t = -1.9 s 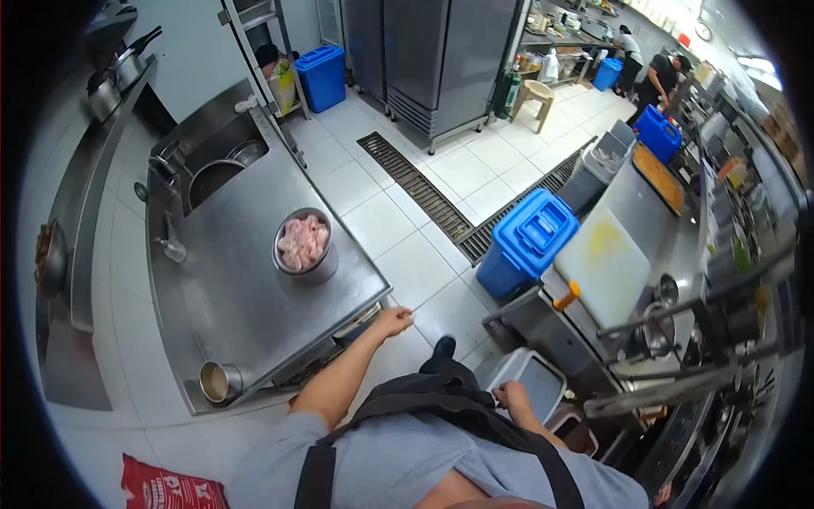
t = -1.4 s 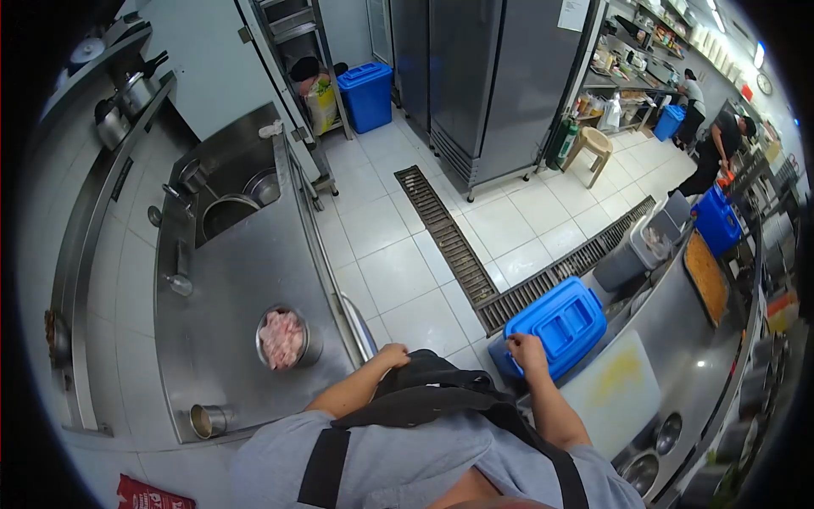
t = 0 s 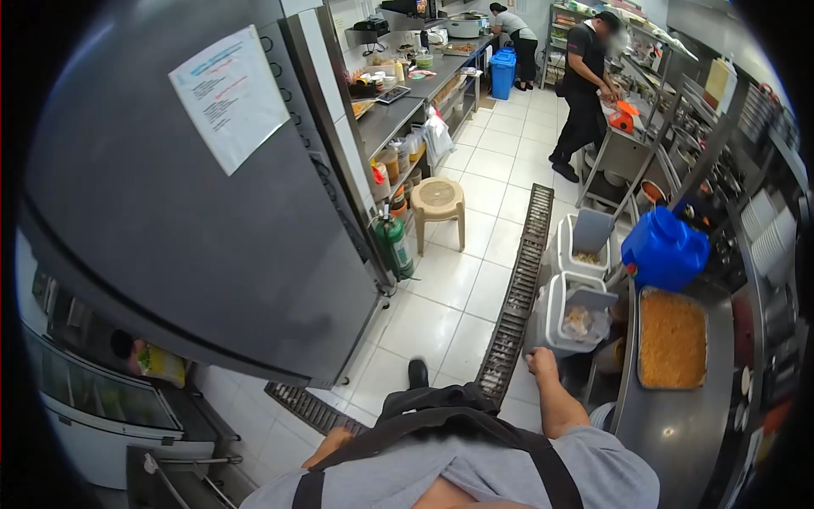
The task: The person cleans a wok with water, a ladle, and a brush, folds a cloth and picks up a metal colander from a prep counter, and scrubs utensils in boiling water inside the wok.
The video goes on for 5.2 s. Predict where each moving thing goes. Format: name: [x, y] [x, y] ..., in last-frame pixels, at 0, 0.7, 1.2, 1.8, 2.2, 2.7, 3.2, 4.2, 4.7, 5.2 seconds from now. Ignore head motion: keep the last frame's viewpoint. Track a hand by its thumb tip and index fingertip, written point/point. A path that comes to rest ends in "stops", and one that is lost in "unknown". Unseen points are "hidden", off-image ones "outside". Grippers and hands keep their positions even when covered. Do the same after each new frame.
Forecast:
left hand: [353, 441]/[351, 439] [449, 182]/[449, 182] [433, 218]/[430, 224] [486, 149]/[485, 151] [520, 127]/[519, 130] [581, 151]/[579, 154] [655, 183]/[652, 187] [705, 178]/[704, 180] [718, 172]/[717, 174] [677, 171]/[675, 172]
right hand: [531, 354]/[531, 353] [557, 309]/[558, 312] [576, 206]/[577, 210] [570, 166]/[570, 169] [590, 186]/[591, 190] [653, 178]/[652, 181] [662, 210]/[661, 214] [726, 239]/[725, 241] [731, 222]/[731, 224] [726, 194]/[725, 195]

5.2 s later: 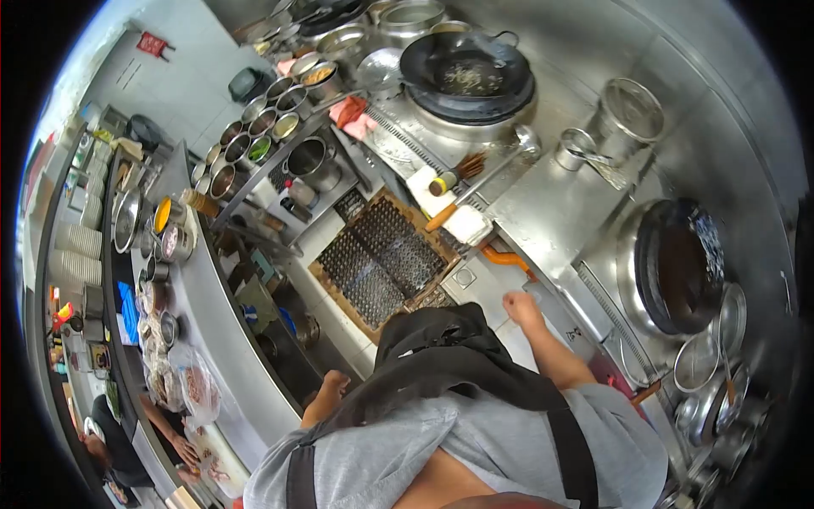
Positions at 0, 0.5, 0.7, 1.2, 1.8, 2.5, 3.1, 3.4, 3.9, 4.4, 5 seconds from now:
black wok with loop handles: [466, 70] [466, 70] [466, 70] [466, 70] [466, 70] [466, 70] [466, 70] [466, 70] [466, 70] [464, 70] [442, 58]
long steel ladle with wooden grip: [487, 176] [487, 176] [487, 176] [495, 175] [487, 37] outside outside [453, 2] [445, 86] [417, 47] [417, 47]
bamboo wok brush with yellow end: [457, 174] [452, 170] [459, 168] [460, 174] [460, 174] [460, 174] [460, 174] [460, 174] [460, 174] [463, 170] [463, 158]
red-orange cloth: [351, 111] [351, 111] [351, 111] [353, 108] [354, 107] [357, 109] [359, 109] [344, 91] [388, 82] [408, 88] [375, 65]
left hand: [347, 385]/[347, 387] [313, 266]/[312, 270] [305, 170]/[304, 169] [352, 113]/[343, 105] [351, 112]/[352, 101] [354, 113]/[354, 106] [356, 116]/[355, 104] [344, 83]/[351, 84] [393, 68]/[398, 76] [415, 85]/[417, 81] [378, 66]/[384, 63]
right hand: [506, 300]/[506, 300] [438, 174]/[456, 168] [432, 176]/[455, 170] [443, 223]/[462, 226] [454, 85]/[459, 83] outside outside [475, 87]/[494, 79] [447, 217]/[465, 208] [436, 171]/[458, 168] [435, 156]/[457, 160]

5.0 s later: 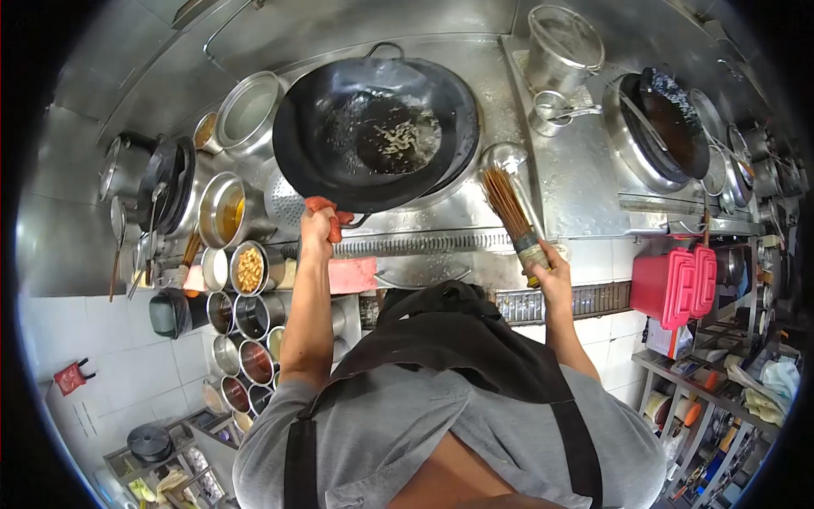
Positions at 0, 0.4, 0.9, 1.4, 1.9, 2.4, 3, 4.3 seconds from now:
black wok with loop handles: [369, 134] [353, 127] [371, 124] [373, 122] [381, 132] [391, 120] stops
long steel ladle with wooden grip: [524, 204] [524, 204] [524, 204] [524, 204] [524, 204] [514, 221] [463, 216] [180, 166]
bamboo wok brush with yellow end: [515, 225] [395, 219] [383, 210] [437, 197] [498, 213] [501, 224] stops
red-orange cloth: [327, 216] [308, 220] [321, 222] [316, 214] [340, 211] [369, 207] [338, 264] [341, 271]
left hand: [331, 214]/[332, 204] [312, 220]/[312, 207] [330, 229]/[322, 211] [322, 220]/[314, 207] [345, 205]/[346, 199] [352, 197]/[364, 199] [341, 272]/[325, 269] [226, 192]/[219, 191]
right hand: [532, 265]/[537, 243] [428, 249]/[428, 218] [413, 239]/[412, 211] [460, 233]/[464, 203] [513, 243]/[522, 220] [554, 289]/[562, 280] [539, 252]/[544, 247] [426, 240]/[435, 228]

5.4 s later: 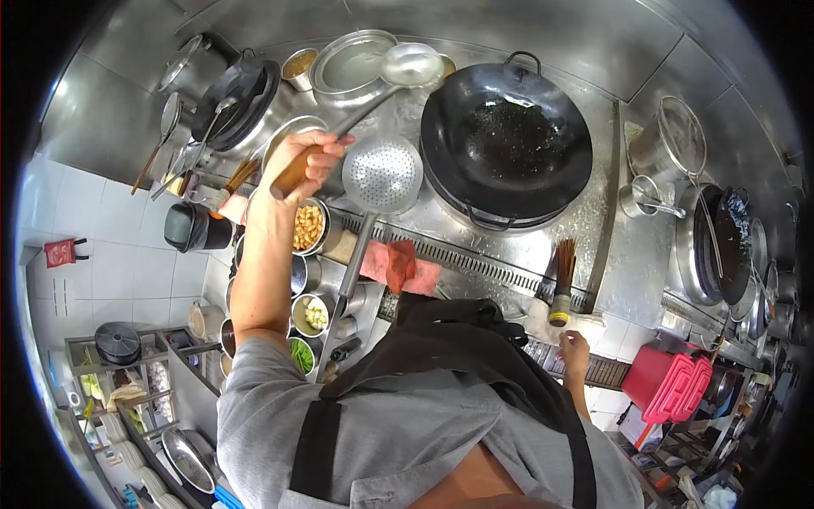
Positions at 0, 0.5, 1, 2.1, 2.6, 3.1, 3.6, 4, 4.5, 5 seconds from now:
long steel ladle with wooden grip: [360, 117] [329, 201] [278, 125] [311, 77] [413, 115] [490, 158] [473, 168] [466, 171] [467, 190] [442, 161]
bamboo wok brush with yellow end: [562, 282] [562, 282] [562, 282] [562, 282] [562, 282] [562, 282] [562, 282] [562, 282] [566, 273] [525, 166]
left hand: [328, 135]/[347, 140] [375, 223]/[378, 204] [297, 162]/[297, 144] [303, 87]/[314, 89] [342, 139]/[372, 144] [430, 210]/[431, 187] [410, 221]/[414, 193] [411, 226]/[414, 199] [409, 218]/[414, 212] [393, 170]/[388, 169]
right hand: [563, 338]/[567, 336] [559, 330]/[563, 332] [559, 336]/[561, 335] [554, 364]/[553, 366] [567, 368]/[565, 370] [533, 350]/[536, 350] [526, 315]/[533, 310] [528, 347]/[533, 351] [558, 303]/[576, 292] [544, 182]/[547, 173]

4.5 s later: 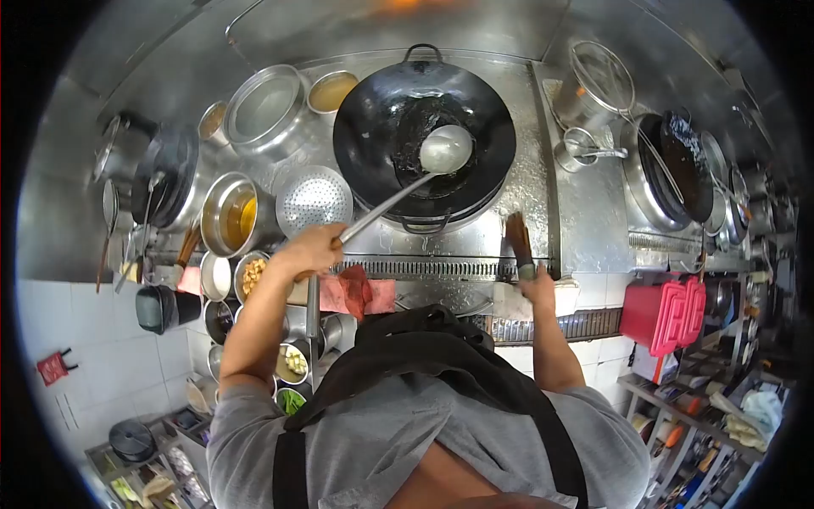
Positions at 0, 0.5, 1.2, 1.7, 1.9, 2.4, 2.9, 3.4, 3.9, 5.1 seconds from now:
long steel ladle with wooden grip: [384, 206] [362, 189] [356, 200] [351, 212] [349, 207] [412, 181] [518, 215] [549, 221] stops
bamboo wok brush with yellow end: [521, 248] [447, 159] [469, 152] [467, 133] [478, 160] [514, 206] [609, 297] [600, 303] [526, 207] [430, 78]
left hand: [340, 249]/[345, 241] [307, 211]/[304, 210] [308, 265]/[303, 256] [305, 287]/[299, 280] [325, 306]/[320, 303] [408, 282]/[404, 281] [513, 277]/[503, 266] [523, 313]/[538, 292] [487, 287]/[493, 265] [363, 293]/[346, 282]
right hand: [522, 281]/[537, 263] [466, 170]/[469, 159] [489, 169]/[494, 147] [487, 156]/[492, 144] [501, 175]/[506, 153] [539, 246]/[541, 226] [617, 331]/[624, 319] [609, 334]/[617, 322] [560, 253]/[565, 229] [439, 90]/[447, 79]

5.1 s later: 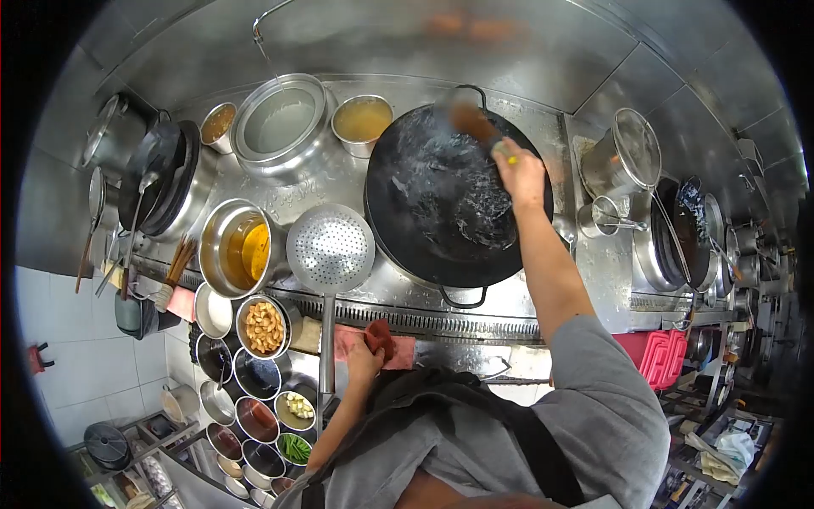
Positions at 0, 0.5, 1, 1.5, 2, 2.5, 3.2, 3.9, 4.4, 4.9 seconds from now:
black wok with loop handles: [458, 193] [458, 193] [458, 193] [458, 193] [458, 193] [459, 193] [431, 226] [475, 217] [428, 222] [460, 192]
bamboo wok brush with yellow end: [483, 132] [433, 218] [472, 180] [507, 163] [530, 271] [563, 260] [533, 353] [496, 326] [572, 257] [564, 135]
red-orange cloth: [379, 338] [373, 346] [396, 335] [353, 361] [396, 342] [455, 299] [374, 330] [423, 346] [371, 331] [433, 291]
left hand: [381, 350]/[363, 336] [375, 347]/[373, 334] [405, 339]/[395, 318] [363, 362]/[352, 341] [389, 325]/[391, 319] [464, 285]/[460, 284] [384, 326]/[386, 315] [426, 356]/[413, 326] [370, 326]/[371, 314] [438, 285]/[437, 279]
right hand: [499, 154]/[507, 142] [467, 234]/[466, 211] [481, 202]/[487, 187] [517, 184]/[522, 168] [560, 279]/[555, 261] [582, 280]/[584, 258] [552, 376]/[554, 354] [519, 347]/[513, 323] [583, 281]/[582, 269] [551, 176]/[577, 156]

